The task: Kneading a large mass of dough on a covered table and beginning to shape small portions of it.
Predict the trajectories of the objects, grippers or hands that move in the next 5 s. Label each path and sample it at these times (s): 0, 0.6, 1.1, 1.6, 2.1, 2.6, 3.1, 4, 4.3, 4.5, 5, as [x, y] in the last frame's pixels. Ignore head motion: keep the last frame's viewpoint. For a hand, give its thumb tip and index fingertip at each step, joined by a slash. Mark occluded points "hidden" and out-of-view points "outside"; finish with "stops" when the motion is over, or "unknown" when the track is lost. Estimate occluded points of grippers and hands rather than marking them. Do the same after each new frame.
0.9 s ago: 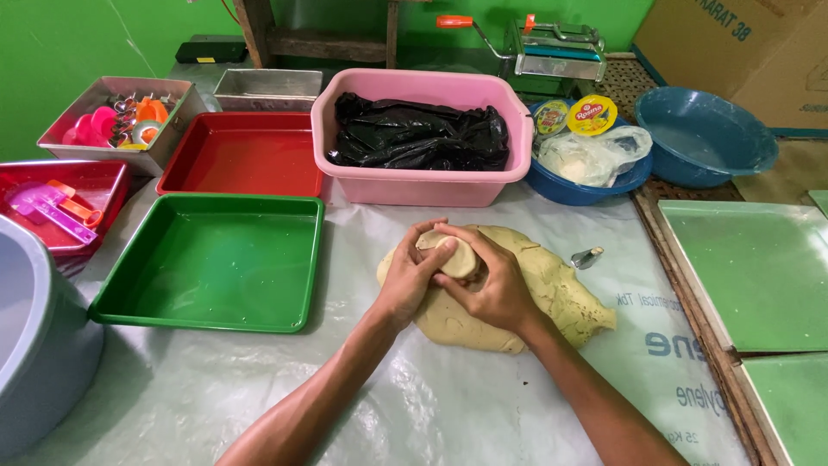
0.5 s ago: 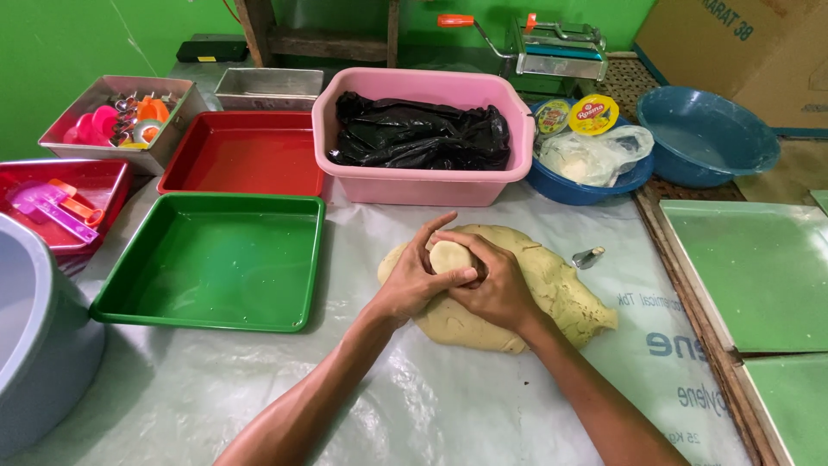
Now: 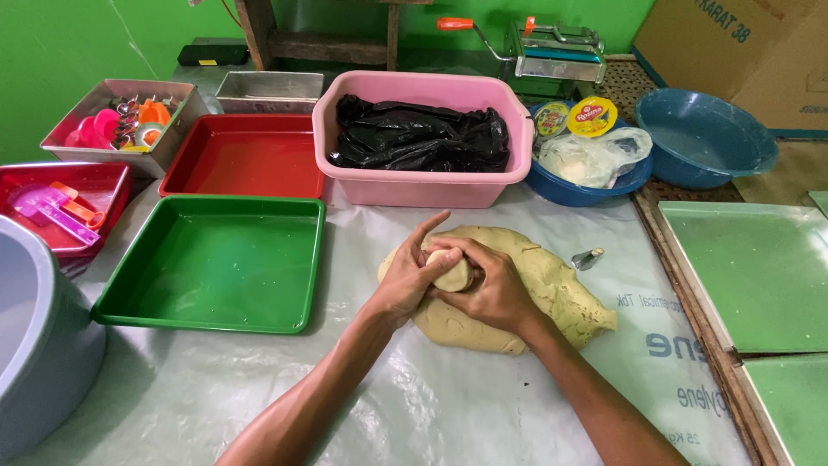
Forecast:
small piece of dough: [450, 268] [451, 261] [460, 254] [456, 261] [464, 267] [467, 272] [458, 262] [450, 262] stops
left hand: [456, 254]/[444, 214] [472, 277]/[460, 222] [458, 242]/[465, 252] [487, 274]/[473, 271] [473, 276]/[473, 266] [469, 273]/[470, 271] [471, 272]/[472, 254] [487, 283]/[476, 272] [480, 284]/[472, 275] [483, 284]/[475, 276] [486, 287]/[480, 269]
right hand: [432, 293]/[432, 246] [444, 285]/[436, 247] [444, 269]/[449, 234] [444, 288]/[454, 233] [447, 279]/[445, 251] [443, 283]/[441, 254] [438, 283]/[448, 250] [454, 269]/[440, 242] [441, 279]/[437, 247] [443, 275]/[433, 259] [454, 270]/[440, 245]

